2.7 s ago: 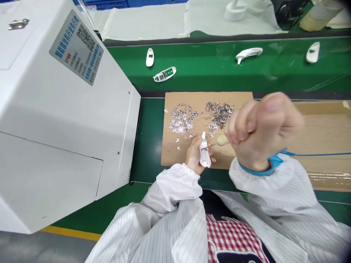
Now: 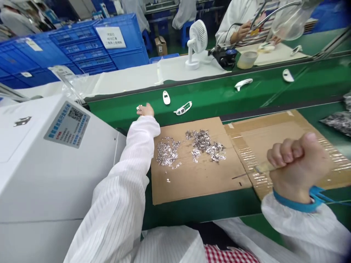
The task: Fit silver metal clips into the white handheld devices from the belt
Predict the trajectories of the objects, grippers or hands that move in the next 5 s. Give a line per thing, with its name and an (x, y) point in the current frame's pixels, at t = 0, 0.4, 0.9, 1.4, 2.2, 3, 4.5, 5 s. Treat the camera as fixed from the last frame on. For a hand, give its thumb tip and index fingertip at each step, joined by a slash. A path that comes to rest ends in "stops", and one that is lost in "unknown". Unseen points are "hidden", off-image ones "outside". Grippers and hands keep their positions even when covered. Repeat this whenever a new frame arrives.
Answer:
white handheld device: (183, 108) (191, 103) (173, 109) (173, 158) (180, 166) (138, 175) (192, 176) (194, 176)
wooden-handled awl tool: (262, 168) (264, 171) hidden hidden hidden hidden (198, 172) (189, 175)
right hand: (299, 133)/(297, 158) (299, 137)/(297, 164) (201, 146)/(199, 147) (192, 147)/(191, 148) (189, 165)/(184, 166) (179, 165)/(178, 168) (223, 132)/(230, 161) (203, 146)/(211, 171)

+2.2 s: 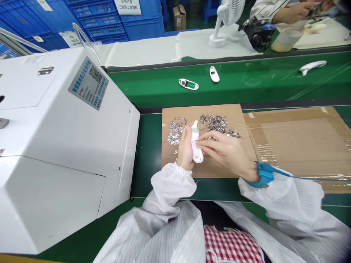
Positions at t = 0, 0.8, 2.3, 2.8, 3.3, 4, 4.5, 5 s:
white handheld device: (196, 143) (144, 151) (197, 160) (199, 160) (199, 160) (200, 161) (184, 136) (217, 66)
wooden-handled awl tool: hidden hidden (222, 147) (211, 149) (206, 156) (216, 152) (247, 146) hidden
left hand: (191, 125)/(196, 123) (147, 136)/(156, 127) (199, 143)/(204, 148) (200, 142)/(205, 148) unknown
right hand: (203, 145)/(197, 146) (187, 147)/(187, 150) (278, 96)/(265, 138) (240, 115)/(236, 148) (224, 136)/(223, 160) (243, 117)/(239, 148) (242, 116)/(245, 132) (210, 145)/(209, 148)

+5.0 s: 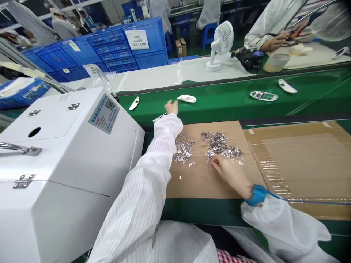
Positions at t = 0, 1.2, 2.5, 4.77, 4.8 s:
white handheld device: (160, 118) (192, 141) (163, 159) (205, 177) (206, 178)
wooden-handled awl tool: hidden (238, 158) hidden (207, 173) (209, 172)
left hand: (176, 101)/(174, 100) (196, 123)/(196, 120) (158, 148)/(163, 143) unknown
right hand: (214, 162)/(213, 165) (214, 151)/(216, 149) (198, 161)/(197, 162) (225, 145)/(227, 170) (229, 143)/(229, 169)

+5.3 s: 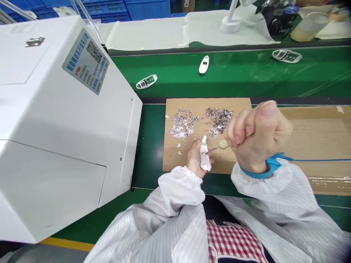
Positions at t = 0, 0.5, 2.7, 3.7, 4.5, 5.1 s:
white handheld device: (205, 155) (206, 155) (226, 37) stops
white handheld device: (146, 82) (146, 82) (201, 74) (225, 134) (198, 142) (168, 143)
wooden-handled awl tool: (223, 144) (222, 145) hidden (235, 139) hidden hidden
left hand: (200, 141)/(205, 140) (201, 140)/(204, 139) (192, 79)/(190, 70) (209, 117)/(214, 110) (193, 125)/(198, 122) (172, 129)/(176, 124)
right hand: (268, 101)/(250, 139) (252, 107)/(245, 140) (227, 138)/(224, 137) (212, 137)/(210, 135) (206, 131)/(199, 128) (192, 114)/(193, 117)

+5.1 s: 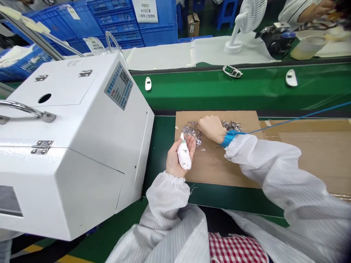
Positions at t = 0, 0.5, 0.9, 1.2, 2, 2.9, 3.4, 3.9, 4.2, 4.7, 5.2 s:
white handheld device: (184, 153) (199, 153) (205, 156) (215, 163) (217, 165) stops
wooden-handled awl tool: hidden (215, 142) (216, 146) (258, 154) (234, 157) hidden hidden (250, 163) (231, 154) (229, 154) (227, 155)
left hand: (182, 139)/(185, 135) (193, 136)/(201, 133) (198, 137)/(206, 135) (208, 149)/(214, 149) (211, 152)/(216, 153) (212, 152)/(216, 153) unknown
right hand: (200, 125)/(201, 128) (200, 142)/(201, 147) (203, 148)/(203, 146) (300, 104)/(279, 137) (259, 129)/(260, 161) (216, 159)/(217, 162) (214, 160)/(218, 165) (243, 137)/(243, 151) (268, 117)/(261, 151) (262, 121)/(253, 154) (256, 125)/(250, 161)

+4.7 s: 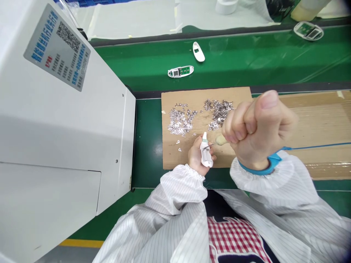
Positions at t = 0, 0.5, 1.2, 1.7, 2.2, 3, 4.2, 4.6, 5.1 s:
white handheld device: (206, 151) (206, 151) (206, 152) (202, 142) (198, 18) (217, 21) stops
white handheld device: (180, 72) (180, 72) (180, 72) (180, 72) (180, 72) (256, 42) (218, 126) (215, 127) (157, 129)
wooden-handled awl tool: (221, 140) (218, 142) (229, 140) (274, 127) (307, 148) hidden (249, 128) hidden hidden
left hand: (201, 137)/(206, 136) (204, 135)/(207, 138) (201, 137)/(206, 136) (196, 127)/(203, 128) (194, 44)/(188, 41) (208, 75)/(219, 70) (218, 110)/(211, 96) (208, 112)/(205, 100) (149, 115)/(154, 110)
right hand: (266, 93)/(249, 137) (260, 99)/(245, 147) (271, 87)/(260, 137) outside/(338, 120) outside (230, 112)/(225, 116) (221, 126)/(217, 124) (218, 130)/(208, 124) (204, 129)/(201, 132)

